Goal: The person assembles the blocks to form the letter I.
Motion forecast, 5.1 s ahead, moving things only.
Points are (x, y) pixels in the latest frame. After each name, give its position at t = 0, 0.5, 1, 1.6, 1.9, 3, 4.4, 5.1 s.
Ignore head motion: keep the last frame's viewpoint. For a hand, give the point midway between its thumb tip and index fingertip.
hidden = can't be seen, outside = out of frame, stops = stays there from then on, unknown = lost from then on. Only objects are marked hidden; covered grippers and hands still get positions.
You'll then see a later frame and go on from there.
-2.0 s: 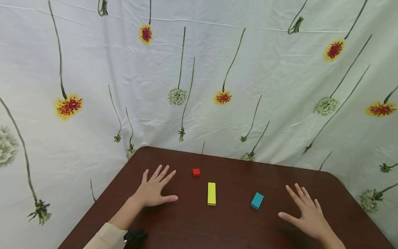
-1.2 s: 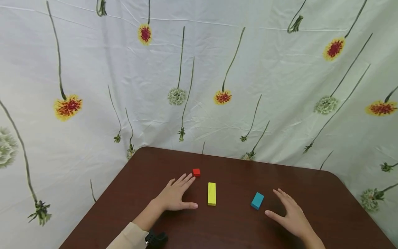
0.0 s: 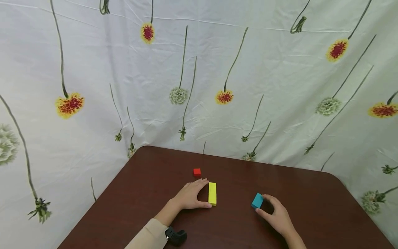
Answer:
long yellow block: (213, 194) (213, 193) (213, 193) (214, 195) (214, 195) (224, 207) hidden (225, 213)
left hand: (202, 192) (205, 191) (206, 192) (207, 194) (207, 195) (217, 206) unknown

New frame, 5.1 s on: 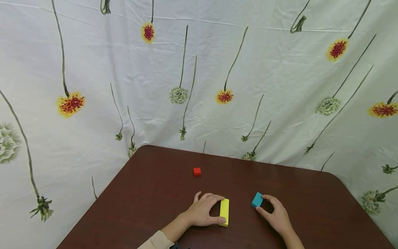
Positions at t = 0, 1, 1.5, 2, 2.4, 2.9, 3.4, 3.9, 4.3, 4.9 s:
blue block: (257, 201) (255, 203) (248, 204) (238, 213) (232, 221) (228, 227) (227, 235) (225, 237) stops
right hand: (250, 200) (247, 202) (240, 203) (231, 213) (225, 221) (221, 226) (220, 234) (219, 237) stops

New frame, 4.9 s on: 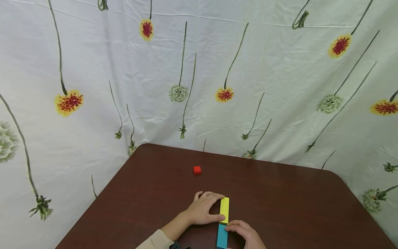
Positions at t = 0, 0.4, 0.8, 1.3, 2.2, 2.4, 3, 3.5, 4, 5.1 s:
right hand: (217, 237) (216, 236) (216, 234) (216, 234) (216, 218) stops

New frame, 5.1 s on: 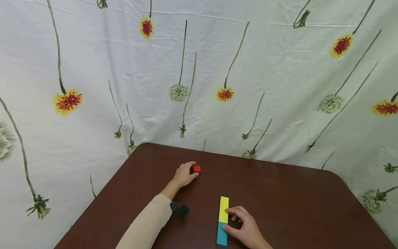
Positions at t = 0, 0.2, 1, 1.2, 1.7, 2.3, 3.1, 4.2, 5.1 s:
small red cube: (197, 169) (197, 169) (198, 169) (198, 170) (200, 172) (210, 177) (222, 184) (226, 188) (226, 190)
left hand: (190, 168) (189, 169) (189, 168) (189, 169) (192, 170) (202, 175) (215, 182) (218, 186) (218, 188)

